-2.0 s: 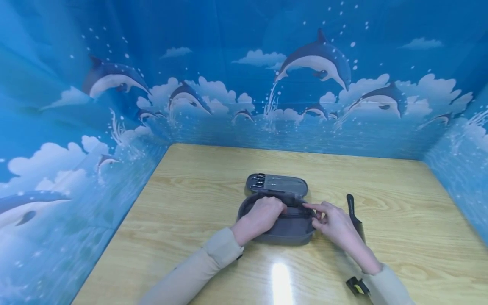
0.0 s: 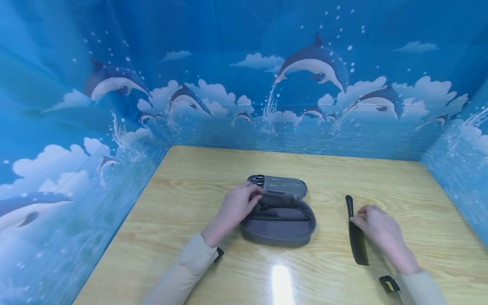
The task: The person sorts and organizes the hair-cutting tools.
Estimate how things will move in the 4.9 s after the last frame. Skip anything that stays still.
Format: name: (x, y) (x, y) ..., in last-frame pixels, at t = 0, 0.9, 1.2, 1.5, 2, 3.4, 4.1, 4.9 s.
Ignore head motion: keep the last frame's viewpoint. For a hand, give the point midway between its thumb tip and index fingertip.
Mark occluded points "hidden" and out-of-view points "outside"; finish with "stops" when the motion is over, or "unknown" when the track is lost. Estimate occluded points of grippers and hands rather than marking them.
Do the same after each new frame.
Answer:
wide black comb with handle: (355, 230) (360, 228) (359, 227) (357, 226) (355, 223) (349, 210) (343, 206) (326, 205)
left hand: (262, 196) (248, 201) (248, 201) (248, 201) (248, 201) (248, 199) (248, 199) (255, 196)
right hand: (356, 216) (350, 216) (350, 212) (350, 209) (352, 205) (356, 193) (349, 187) (337, 187)

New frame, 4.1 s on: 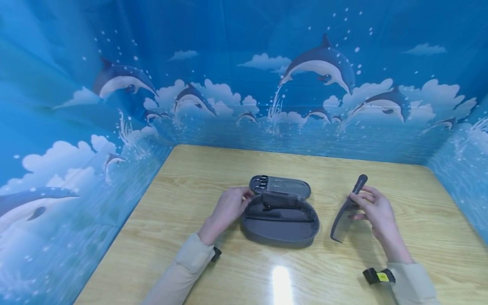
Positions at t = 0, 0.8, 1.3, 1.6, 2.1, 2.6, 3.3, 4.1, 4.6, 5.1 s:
wide black comb with handle: (348, 208) (331, 206) (313, 205) (303, 204) (297, 204) (294, 205) (289, 195) (284, 204) (283, 210) (283, 215)
left hand: (252, 199) (259, 197) (268, 201) (276, 206) (284, 208) (285, 213) (277, 208) (268, 213) (266, 218) (264, 222)
right hand: (353, 190) (342, 189) (329, 185) (319, 186) (312, 190) (309, 193) (321, 182) (311, 206) (313, 215) (316, 214)

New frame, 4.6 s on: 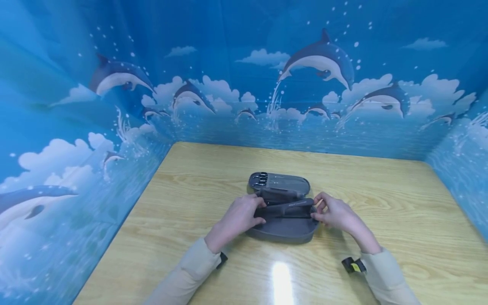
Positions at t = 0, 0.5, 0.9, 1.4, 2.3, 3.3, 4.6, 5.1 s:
gray zippered tool case: (280, 210) (280, 209) (281, 209) (281, 209) (280, 209) (279, 208) (279, 197) (280, 193)
left hand: (265, 215) (263, 219) (263, 219) (263, 220) (264, 220) (250, 180) (251, 169) (250, 166)
right hand: (313, 212) (315, 211) (315, 211) (313, 212) (312, 212) (312, 185) (308, 173) (307, 173)

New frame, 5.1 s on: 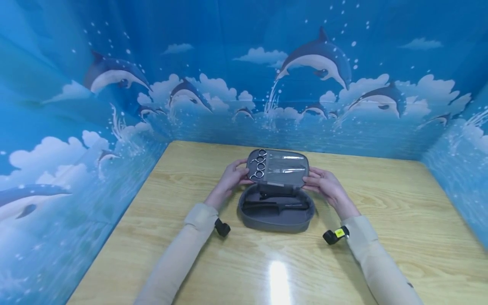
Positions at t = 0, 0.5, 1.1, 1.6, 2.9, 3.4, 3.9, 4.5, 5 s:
gray zippered tool case: (277, 192) (277, 191) (278, 191) (278, 191) (278, 196) (278, 198) (278, 208) stops
left hand: (248, 165) (248, 164) (251, 167) (254, 168) (256, 172) (257, 175) (252, 187) (252, 191) (252, 193)
right hand: (304, 172) (304, 167) (303, 167) (303, 169) (304, 174) (304, 172) (305, 189) (302, 201) (302, 208)

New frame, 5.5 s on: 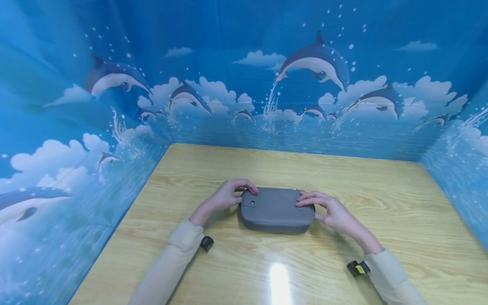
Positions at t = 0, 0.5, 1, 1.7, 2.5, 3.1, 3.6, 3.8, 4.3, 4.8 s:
left hand: (249, 196) (251, 194) (252, 190) (279, 205) (298, 217) stops
right hand: (305, 210) (304, 209) (303, 209) (301, 186) (299, 191) (303, 192) (305, 192) (306, 193) (308, 195) (312, 198)

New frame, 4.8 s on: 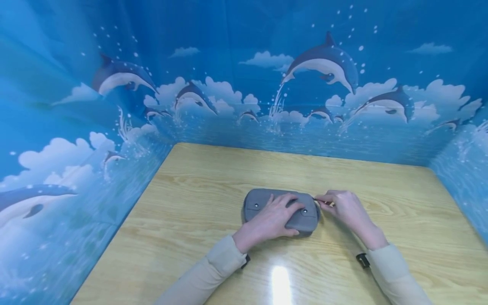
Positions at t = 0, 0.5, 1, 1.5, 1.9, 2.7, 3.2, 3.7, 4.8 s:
right hand: (317, 201) (320, 205) (321, 209) (323, 213) (322, 217) (323, 227) (321, 232) (315, 236) (308, 236)

